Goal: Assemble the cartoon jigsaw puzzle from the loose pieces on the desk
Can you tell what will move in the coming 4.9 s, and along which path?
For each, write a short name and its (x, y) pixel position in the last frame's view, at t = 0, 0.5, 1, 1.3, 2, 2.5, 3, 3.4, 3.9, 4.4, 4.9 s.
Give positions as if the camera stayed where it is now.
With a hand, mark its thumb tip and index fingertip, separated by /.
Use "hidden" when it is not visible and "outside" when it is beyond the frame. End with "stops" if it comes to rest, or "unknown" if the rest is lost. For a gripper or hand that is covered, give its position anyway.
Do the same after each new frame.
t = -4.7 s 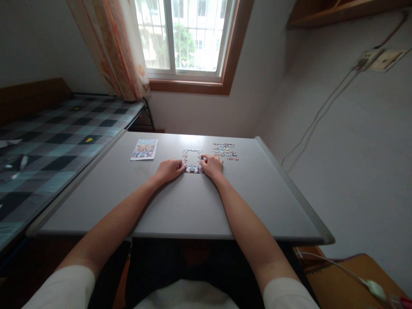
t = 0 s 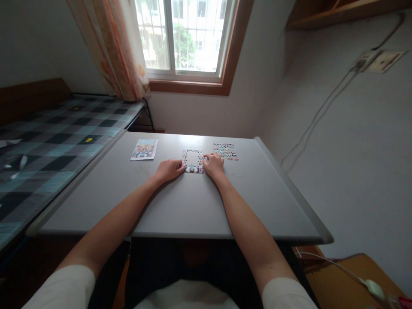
right hand: (205, 160)/(203, 157) (201, 160)/(202, 157) (201, 161)/(202, 157) (201, 160)/(202, 157) (201, 161)/(201, 158) (201, 161)/(201, 158) (201, 160)/(201, 158) (201, 161)/(201, 158) (201, 161)/(201, 158) (206, 156)/(209, 149) (238, 158)/(240, 147)

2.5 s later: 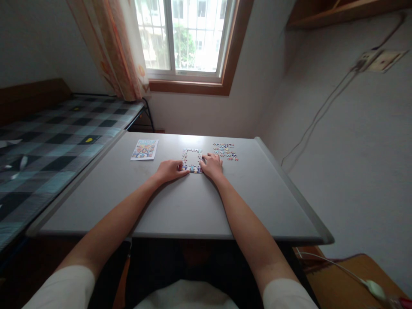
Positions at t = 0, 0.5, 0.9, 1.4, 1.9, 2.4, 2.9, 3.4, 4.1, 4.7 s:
small dark-patterned jigsaw piece: (234, 155) (234, 155) (234, 155) (234, 155) (234, 155) (235, 154) (239, 155) (241, 157) (243, 158) (237, 151)
right hand: (201, 161)/(201, 158) (201, 160)/(201, 158) (201, 161)/(201, 158) (201, 161)/(201, 158) (206, 156)/(209, 149) (238, 158)/(240, 147) (240, 159)/(240, 152) (243, 158)/(242, 156) (244, 160)/(246, 158) (236, 153)/(237, 150)

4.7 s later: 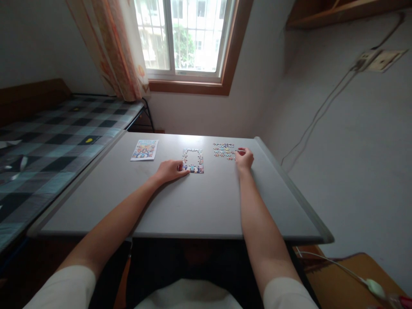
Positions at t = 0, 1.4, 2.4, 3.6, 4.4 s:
small dark-patterned jigsaw piece: (238, 151) (199, 163) stops
left hand: (189, 171)/(180, 172) (189, 171)/(185, 164) stops
right hand: (236, 153)/(237, 150) (201, 164)/(196, 164) stops

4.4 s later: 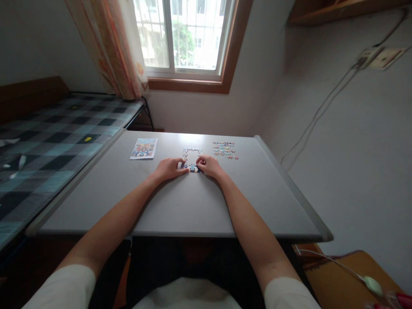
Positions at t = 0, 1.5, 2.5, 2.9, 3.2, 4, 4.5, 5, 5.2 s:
right hand: (199, 165)/(197, 165) (226, 145)/(227, 144) (227, 147)/(227, 145) (227, 146)/(228, 145) (227, 146)/(228, 145) (225, 143)/(227, 141) (226, 141)/(226, 141) (228, 139)/(227, 140) (233, 139)/(231, 140)

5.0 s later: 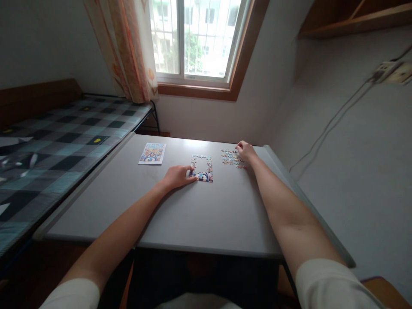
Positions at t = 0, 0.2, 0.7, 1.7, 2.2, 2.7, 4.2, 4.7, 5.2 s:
small blue-and-white jigsaw piece: hidden hidden (243, 154) (241, 152) (239, 153) (225, 162) (223, 169) stops
right hand: (237, 148)/(236, 149) (242, 148)/(241, 149) (243, 152)/(242, 153) (239, 152)/(239, 153) (238, 151)/(237, 152) (224, 162)/(225, 161) (226, 169)/(224, 169) stops

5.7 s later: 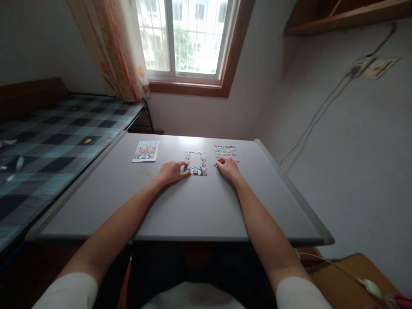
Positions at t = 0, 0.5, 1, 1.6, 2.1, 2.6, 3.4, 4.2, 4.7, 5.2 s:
small blue-and-white jigsaw piece: (216, 165) (216, 165) (216, 166) (217, 165) (218, 165) (218, 165) (208, 159) (193, 164) stops
right hand: (218, 163)/(216, 164) (218, 163)/(217, 165) (221, 164)/(215, 162) (220, 165)/(215, 165) (222, 164)/(218, 163) (218, 167)/(218, 165) (209, 160)/(207, 158) (194, 163)/(191, 164) (195, 164)/(192, 164) (194, 163)/(192, 161)

